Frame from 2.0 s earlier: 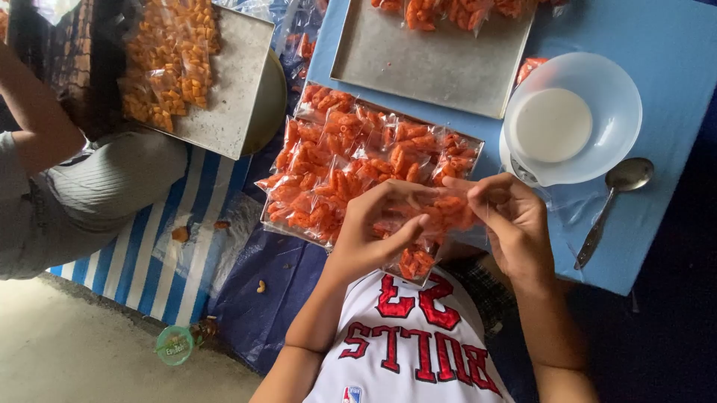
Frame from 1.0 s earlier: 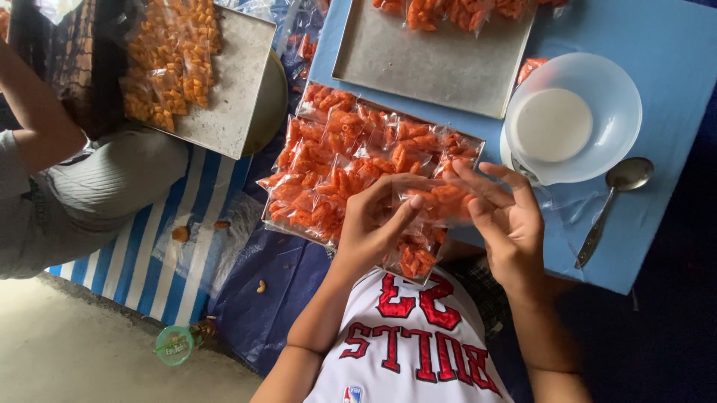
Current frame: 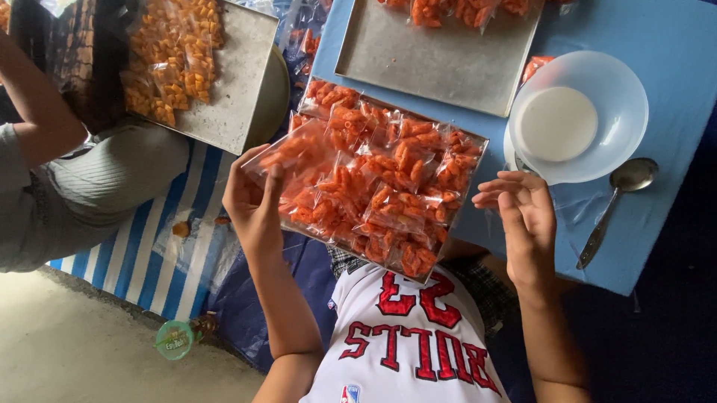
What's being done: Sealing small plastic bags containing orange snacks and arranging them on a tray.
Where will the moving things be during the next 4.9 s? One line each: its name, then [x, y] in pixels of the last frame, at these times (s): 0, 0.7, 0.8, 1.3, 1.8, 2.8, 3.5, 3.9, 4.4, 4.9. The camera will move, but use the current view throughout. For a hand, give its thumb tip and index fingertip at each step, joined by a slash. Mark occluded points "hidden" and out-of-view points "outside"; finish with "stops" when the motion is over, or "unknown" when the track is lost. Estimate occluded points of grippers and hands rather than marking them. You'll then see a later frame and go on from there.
small clear bag of orange snacks: [291, 154] [301, 154] [303, 154] [307, 162] stops
small clear bag of orange snacks: hidden hidden hidden hidden hidden hidden hidden [485, 2] [461, 136] [437, 203]
left hand: [281, 167]/[267, 150] [287, 176]/[296, 171] [288, 181]/[303, 175] [306, 202]/[313, 191] [283, 197]/[294, 182] [247, 226]/[271, 191] [250, 227]/[275, 193] [242, 231]/[267, 201] [368, 223]/[325, 173] [440, 210]/[438, 184]
right hand: [506, 195]/[504, 175] [509, 192]/[502, 175] [509, 191]/[502, 175] [512, 190]/[501, 174] [527, 188]/[510, 172] unknown

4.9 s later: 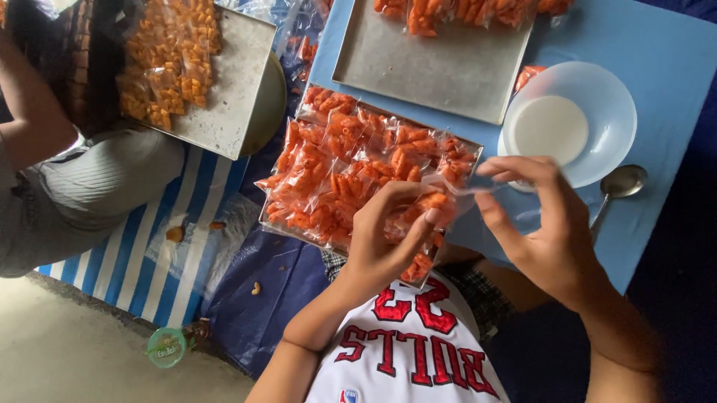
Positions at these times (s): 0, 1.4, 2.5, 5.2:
small clear bag of orange snacks: [431, 206] [425, 224] [426, 227] [448, 222]
left hand: [434, 213]/[432, 188] [432, 221]/[435, 211] [424, 213]/[433, 199] [443, 216]/[443, 203]
right hand: [482, 198]/[493, 168] [450, 211]/[454, 201] [442, 204]/[435, 190] [698, 275]/outside

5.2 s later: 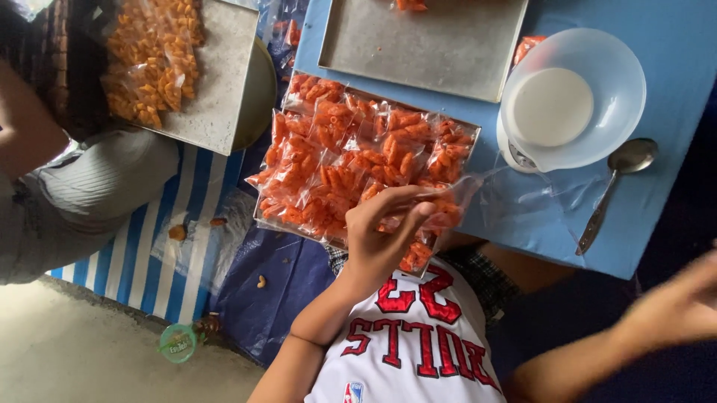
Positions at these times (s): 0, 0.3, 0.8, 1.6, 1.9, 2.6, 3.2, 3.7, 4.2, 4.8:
small clear bag of orange snacks: [441, 209] [456, 224] [448, 221] [444, 219] [444, 219] [441, 218] [445, 213] [445, 215] [441, 215] [439, 219]
left hand: [436, 203]/[436, 189] [463, 213]/[464, 203] [452, 207]/[452, 199] [447, 209]/[445, 194] [437, 208]/[439, 195] [425, 212]/[435, 219] [431, 217]/[435, 217] [431, 221]/[433, 222] [444, 217]/[440, 202] [441, 215]/[438, 215]
right hand: [714, 249]/outside [484, 243]/[512, 186] [468, 211]/[474, 203] [465, 206]/[474, 202] [471, 211]/[472, 203] [466, 211]/[466, 209] [482, 206]/[467, 193] [459, 208]/[467, 189] [462, 203]/[461, 193] [444, 213]/[450, 201]

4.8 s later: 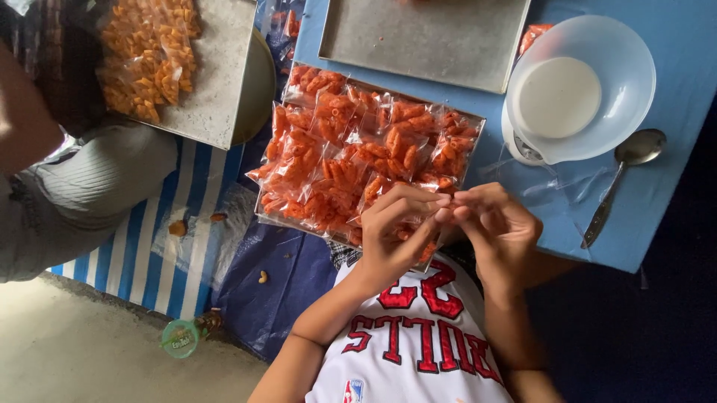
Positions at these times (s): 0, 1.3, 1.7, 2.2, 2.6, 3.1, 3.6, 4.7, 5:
small clear bag of orange snacks: [446, 215] [437, 218] [439, 219] [477, 180] [454, 161] [441, 159] stops
left hand: [449, 210]/[445, 211] [421, 205]/[426, 211] [427, 216]/[430, 211] [322, 225]/[370, 204] [306, 224]/[356, 207] [295, 226]/[346, 206] [296, 227]/[338, 203] outside outside
right hand: [451, 208]/[457, 196] [458, 207]/[446, 203] [435, 234]/[447, 194] [497, 190]/[509, 187] [467, 182]/[464, 181] [474, 185]/[439, 192] [465, 166]/[458, 152] [517, 181]/[509, 174] [509, 188]/[505, 181]

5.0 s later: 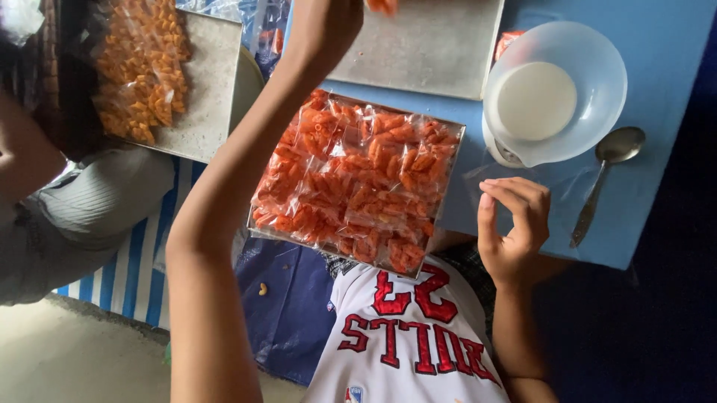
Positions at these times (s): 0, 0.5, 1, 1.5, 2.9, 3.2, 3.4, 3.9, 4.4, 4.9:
small clear bag of orange snacks: [381, 6] [400, 214] [411, 226] [412, 229] [402, 215] [407, 211] [413, 208] [424, 211] [433, 230] [442, 226]
left hand: [376, 14]/[370, 11] [419, 207]/[423, 169] [422, 217]/[424, 202] [417, 215]/[432, 207] [372, 208]/[383, 195] [382, 211]/[386, 193] [389, 209]/[394, 193] [405, 209]/[408, 198] [431, 217]/[433, 212] [427, 209]/[430, 206]
right hand: [487, 192]/[483, 185] [426, 214]/[434, 203] [439, 208]/[450, 203] [429, 209]/[427, 203] [680, 219]/[679, 203] unknown

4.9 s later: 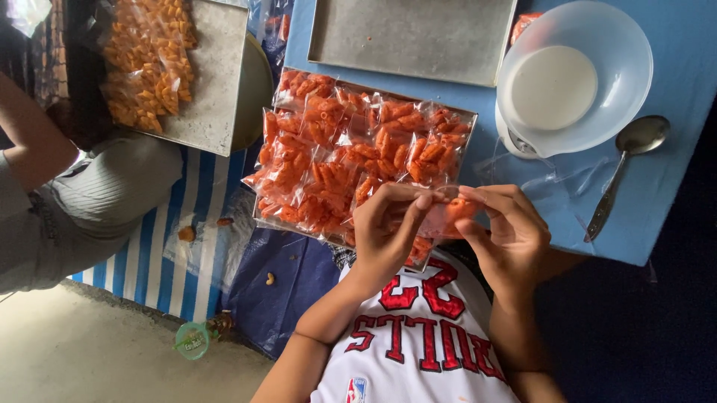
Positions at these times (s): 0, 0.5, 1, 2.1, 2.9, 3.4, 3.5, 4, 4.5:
left hand: [432, 196]/[436, 193] [437, 207]/[439, 192] [428, 204]/[426, 207] [434, 205]/[435, 202] [429, 199]/[431, 209] [433, 207]/[423, 180] [443, 202]/[437, 173] [432, 192]/[435, 187] [436, 197]/[440, 200]
right hand: [453, 210]/[463, 189] [458, 199]/[458, 192] [459, 202]/[462, 201] [458, 197]/[459, 207] [471, 207]/[468, 177] [462, 194]/[468, 188] [459, 195]/[466, 190] [460, 193]/[461, 194] [444, 198]/[451, 192]

